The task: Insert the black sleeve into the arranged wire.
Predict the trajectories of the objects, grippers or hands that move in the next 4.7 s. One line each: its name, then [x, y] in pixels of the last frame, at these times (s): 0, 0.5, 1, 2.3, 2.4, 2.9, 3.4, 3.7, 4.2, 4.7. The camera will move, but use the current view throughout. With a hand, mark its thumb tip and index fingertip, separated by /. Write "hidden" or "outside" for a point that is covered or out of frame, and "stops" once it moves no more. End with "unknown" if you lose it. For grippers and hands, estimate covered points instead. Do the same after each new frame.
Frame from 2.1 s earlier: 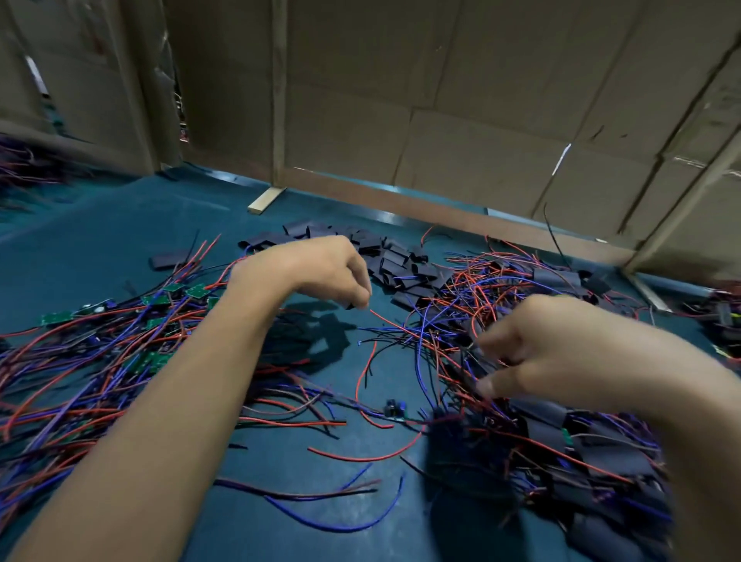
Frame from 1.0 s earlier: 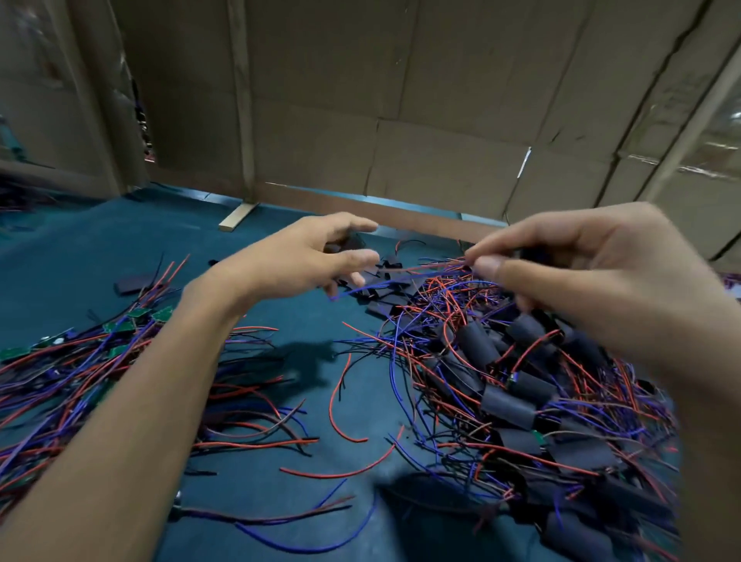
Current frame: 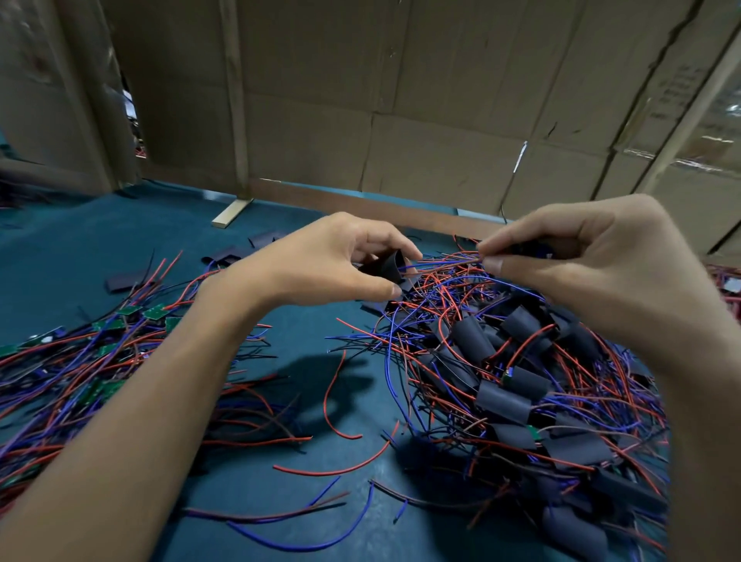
black sleeve: [387, 267] [390, 274] [387, 269] [555, 374] [564, 405] stops
small circuit board with wires: [527, 249] [430, 266] [420, 272] [555, 374] [572, 407] hidden hidden hidden hidden hidden
small circuit board with wires: hidden hidden hidden hidden hidden [293, 290] [474, 272] [514, 268] [481, 286] [492, 272]
left hand: [392, 292]/[415, 262] [399, 292]/[432, 236] [394, 286]/[425, 238] [251, 347]/[253, 326] [250, 342]/[257, 331] [360, 201]/[362, 168] [356, 155]/[362, 158] [291, 314]/[330, 268] [266, 322]/[266, 319] [250, 343]/[277, 316]
right hand: [486, 267]/[484, 250] [437, 290]/[420, 248] [432, 280]/[424, 279] [596, 378]/[567, 348] [592, 359]/[577, 326] [440, 278]/[432, 261] [426, 236]/[415, 258] [487, 214]/[453, 253] [431, 263]/[425, 293] [453, 246]/[447, 276]

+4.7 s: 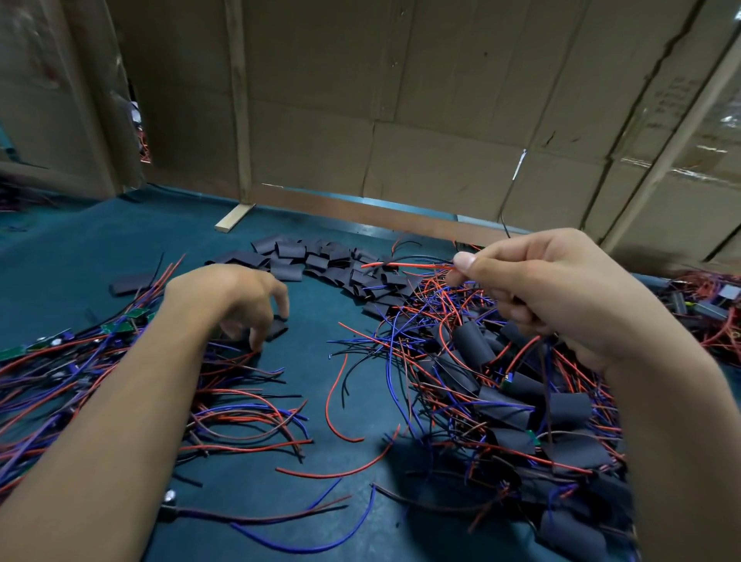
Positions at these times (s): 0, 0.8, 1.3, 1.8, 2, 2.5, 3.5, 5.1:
black sleeve: [273, 329] [342, 286] [377, 248] [375, 247] [373, 245] [371, 255] [434, 263] [547, 278]
small circuit board with wires: [492, 278] [495, 264] [496, 249] [500, 245] [505, 244] [502, 236] [456, 262] [548, 278]
left hand: [253, 346]/[280, 320] [341, 305]/[344, 284] [375, 273]/[378, 242] [370, 274]/[375, 241] [367, 274]/[374, 238] [366, 282]/[373, 251] [433, 270]/[432, 253] [281, 289]/[270, 271]
right hand: [455, 253]/[448, 282] [462, 239]/[456, 266] [470, 225]/[462, 251] [470, 225]/[465, 249] [473, 222]/[467, 247] [474, 215]/[465, 236] [448, 288]/[444, 213] [587, 260]/[569, 250]

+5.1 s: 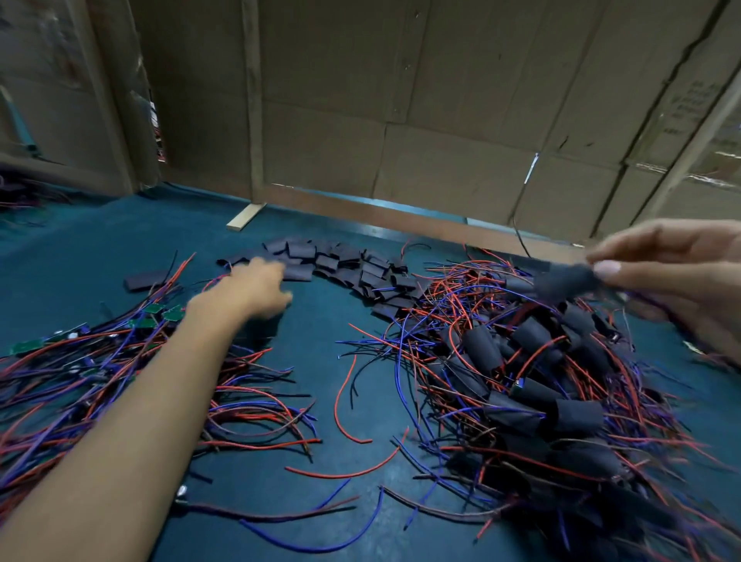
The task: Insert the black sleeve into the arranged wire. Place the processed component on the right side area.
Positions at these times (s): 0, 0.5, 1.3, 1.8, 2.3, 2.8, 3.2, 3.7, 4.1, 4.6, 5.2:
black sleeve: [565, 284] [628, 471] stops
black sleeve: hidden [287, 253] [311, 179] [303, 174] [317, 184] [361, 209] [381, 253] [388, 255] [385, 253] [391, 257] [429, 256]
small circuit board with wires: hidden hidden [336, 379] [349, 399] [376, 342] [529, 262] [623, 231] [599, 250] [595, 259] [561, 267] [467, 257]
left hand: [292, 289]/[281, 271] [281, 262]/[275, 262] [329, 194]/[329, 176] [329, 187]/[323, 173] [339, 206]/[337, 186] [367, 237]/[376, 215] [372, 278]/[394, 247] [381, 279]/[402, 249] [378, 277]/[398, 245] [393, 277]/[408, 245] [430, 272]/[456, 239]
right hand: [608, 267]/[587, 257] [502, 227]/[497, 244] [318, 378]/[318, 378] [417, 351]/[406, 310] [372, 356]/[367, 345] [515, 288]/[498, 258] [603, 232]/[582, 223] [580, 258]/[552, 245] [575, 265]/[557, 263] [533, 272]/[518, 267] [485, 282]/[464, 248]

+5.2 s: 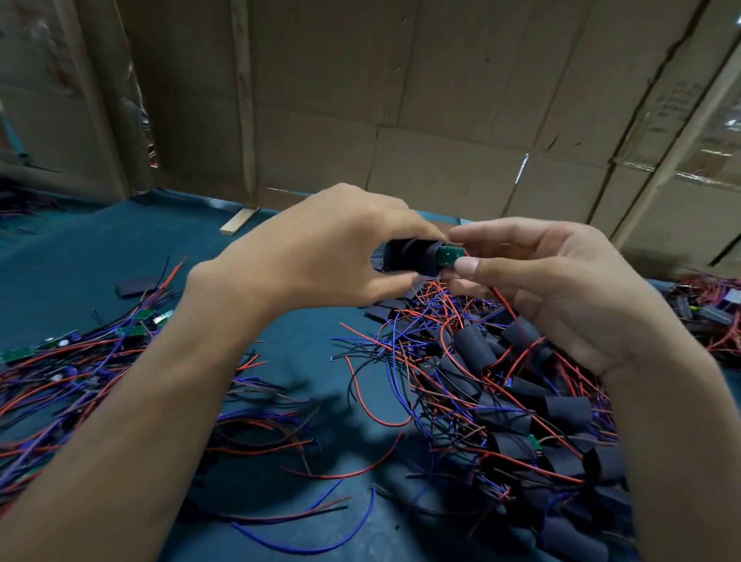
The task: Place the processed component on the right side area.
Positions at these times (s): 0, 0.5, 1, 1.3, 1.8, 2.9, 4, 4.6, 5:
black sleeve: [411, 256] [421, 252] [577, 384] stops
black sleeve: hidden hidden hidden hidden hidden [335, 204] [367, 245] [378, 241] [380, 235]
small circuit board with wires: hidden hidden hidden hidden hidden [295, 432] [580, 220] [556, 234] [557, 243]
left hand: [415, 272]/[441, 239] [428, 269]/[440, 222] [266, 304]/[257, 275] [274, 295]/[301, 259] [310, 249]/[321, 250] [341, 206]/[368, 185] [369, 269]/[389, 234] [374, 268]/[396, 233] [376, 263]/[396, 227]
right hand: [468, 280]/[448, 247] [446, 255]/[446, 258] [618, 326]/[608, 297] [561, 309]/[559, 292] [292, 411]/[287, 391] [297, 427]/[283, 413] [569, 213]/[556, 222] [545, 230]/[540, 238] [539, 240]/[538, 243]

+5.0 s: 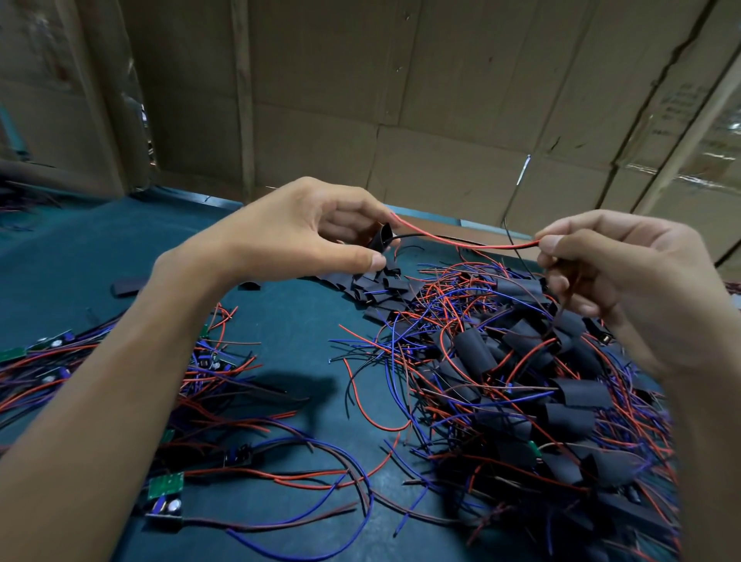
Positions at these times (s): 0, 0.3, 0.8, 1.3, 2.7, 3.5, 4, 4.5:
black sleeve: [381, 238] [383, 234] [380, 253] [407, 261] [424, 247] hidden hidden hidden
small circuit board with wires: [562, 248] [562, 254] [506, 252] [446, 254] [446, 251] hidden hidden hidden
small circuit board with wires: [166, 484] [166, 484] [166, 484] [166, 484] [166, 484] [166, 484] [166, 484] [228, 468]
left hand: [377, 266]/[398, 230] [383, 261]/[402, 224] [392, 272]/[416, 231] [420, 279]/[455, 204] [442, 266]/[460, 163] unknown
right hand: [543, 244]/[543, 248] [547, 251]/[540, 256] [475, 252]/[473, 238] [452, 272]/[450, 232] [439, 258]/[441, 259] unknown

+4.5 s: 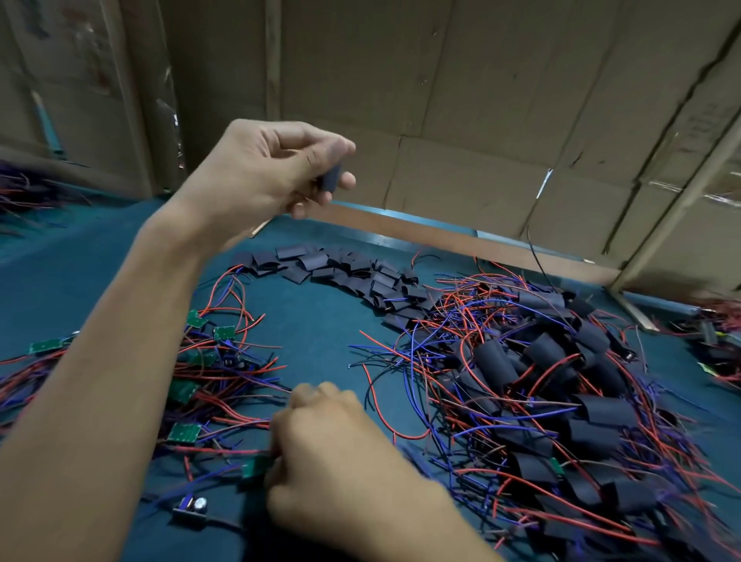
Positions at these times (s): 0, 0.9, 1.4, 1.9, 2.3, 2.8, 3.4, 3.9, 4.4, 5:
black sleeve: [330, 176] [391, 227] [417, 234] [414, 233] [415, 220] [449, 266] [459, 274] [470, 278] [463, 271] [477, 274]
small circuit board with wires: [255, 466] [564, 271] [644, 228] [650, 248] [641, 250] [496, 267] [488, 274] [490, 276] [487, 269] [495, 272]
left hand: [336, 143]/[347, 152] [392, 257]/[404, 224] [417, 266]/[428, 226] [425, 261]/[428, 230] [419, 254]/[429, 211] [461, 283]/[460, 264] [470, 286]/[473, 257] [468, 285]/[474, 242] [469, 275]/[472, 232] [461, 285]/[473, 246]
right hand: [273, 460]/[279, 432] [559, 232]/[515, 262] [638, 183]/[608, 224] [592, 221]/[587, 243] [589, 224]/[585, 248] [480, 272]/[461, 232] [503, 284]/[504, 259] [502, 288]/[505, 288] [494, 277]/[496, 279] [498, 276]/[492, 286]

